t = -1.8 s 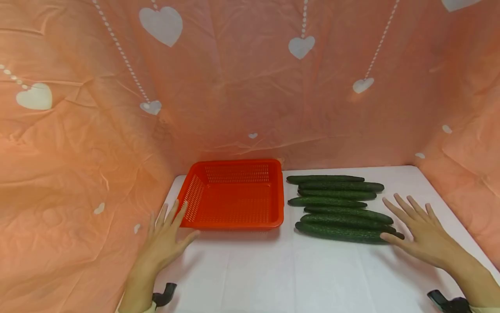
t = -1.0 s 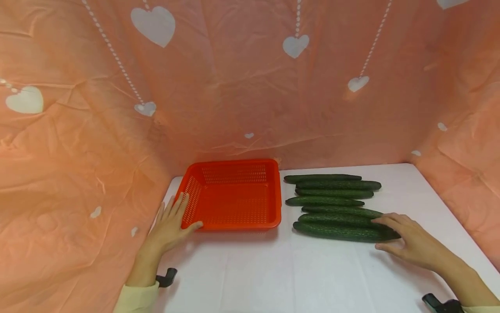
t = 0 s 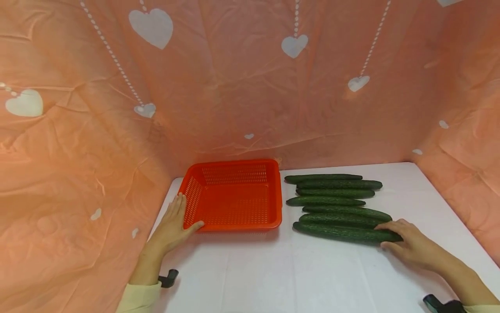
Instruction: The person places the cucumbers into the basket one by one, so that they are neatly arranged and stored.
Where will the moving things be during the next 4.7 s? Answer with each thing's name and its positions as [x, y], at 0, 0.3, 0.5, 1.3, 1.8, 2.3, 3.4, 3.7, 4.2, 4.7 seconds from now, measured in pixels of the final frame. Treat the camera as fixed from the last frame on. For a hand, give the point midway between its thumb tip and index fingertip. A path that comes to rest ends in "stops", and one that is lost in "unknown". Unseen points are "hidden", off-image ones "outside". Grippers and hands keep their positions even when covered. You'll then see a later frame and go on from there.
dark green cucumber: [347, 233] [347, 231] [348, 228] [335, 201] [301, 193] [268, 191] [229, 208] [231, 212] [234, 218] [234, 218]
right hand: [375, 238] [376, 232] [378, 230] [362, 206] [323, 196] [288, 193] [245, 205] [246, 210] [259, 202] [296, 201]

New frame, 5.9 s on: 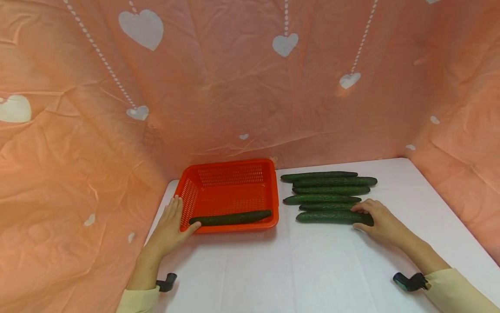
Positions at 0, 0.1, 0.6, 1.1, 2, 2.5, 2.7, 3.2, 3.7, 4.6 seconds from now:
dark green cucumber: [342, 217] [342, 217] [341, 217] [338, 214] [315, 187] [278, 187] [266, 188] [247, 193] [230, 200] [225, 210]
right hand: [350, 220] [350, 220] [350, 221] [351, 217] [327, 194] [292, 191] [280, 191] [258, 193] [239, 199] [235, 196]

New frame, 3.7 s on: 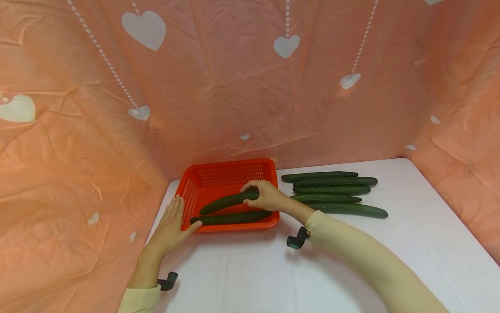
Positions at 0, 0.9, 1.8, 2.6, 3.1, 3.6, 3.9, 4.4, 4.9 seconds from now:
dark green cucumber: [231, 200] [225, 209] stops
dark green cucumber: [345, 208] [345, 208] [345, 208] [345, 208] [342, 207] [341, 208] [340, 203] [333, 192] [314, 186]
right hand: [240, 199] [236, 196] [304, 191] [350, 204] [352, 211] [353, 212] [353, 208] [346, 198] [327, 189]

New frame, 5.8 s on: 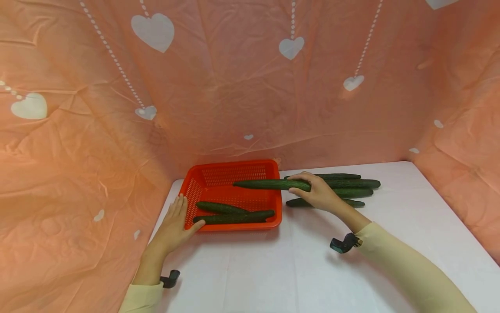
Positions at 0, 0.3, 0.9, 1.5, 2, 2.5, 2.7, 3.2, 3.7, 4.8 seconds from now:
dark green cucumber: [274, 184] [259, 184] [241, 186] [233, 191] [238, 195] stops
right hand: [285, 186] [270, 185] [249, 184] [239, 189] [246, 183] [278, 180] [293, 182] [322, 195] [333, 202] [337, 207]

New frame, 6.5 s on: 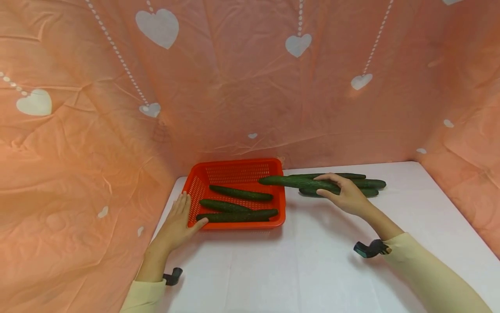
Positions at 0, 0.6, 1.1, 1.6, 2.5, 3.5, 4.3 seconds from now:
dark green cucumber: [300, 183] [270, 184] [249, 188] [237, 187] [239, 200] stops
right hand: [312, 186] [281, 187] [257, 189] [244, 188] [244, 187] [314, 182] [350, 192]

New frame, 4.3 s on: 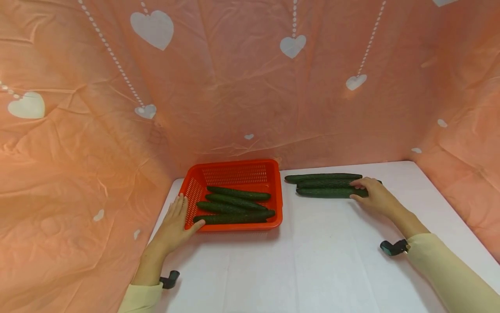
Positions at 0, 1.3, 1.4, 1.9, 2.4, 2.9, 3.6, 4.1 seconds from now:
dark green cucumber: [334, 193] [335, 193] [335, 191] [325, 180] [297, 175] [272, 174] [246, 173] [241, 176]
right hand: [347, 191] [353, 193] [353, 192] [345, 182] [315, 176] [288, 175] [257, 171] [250, 173]

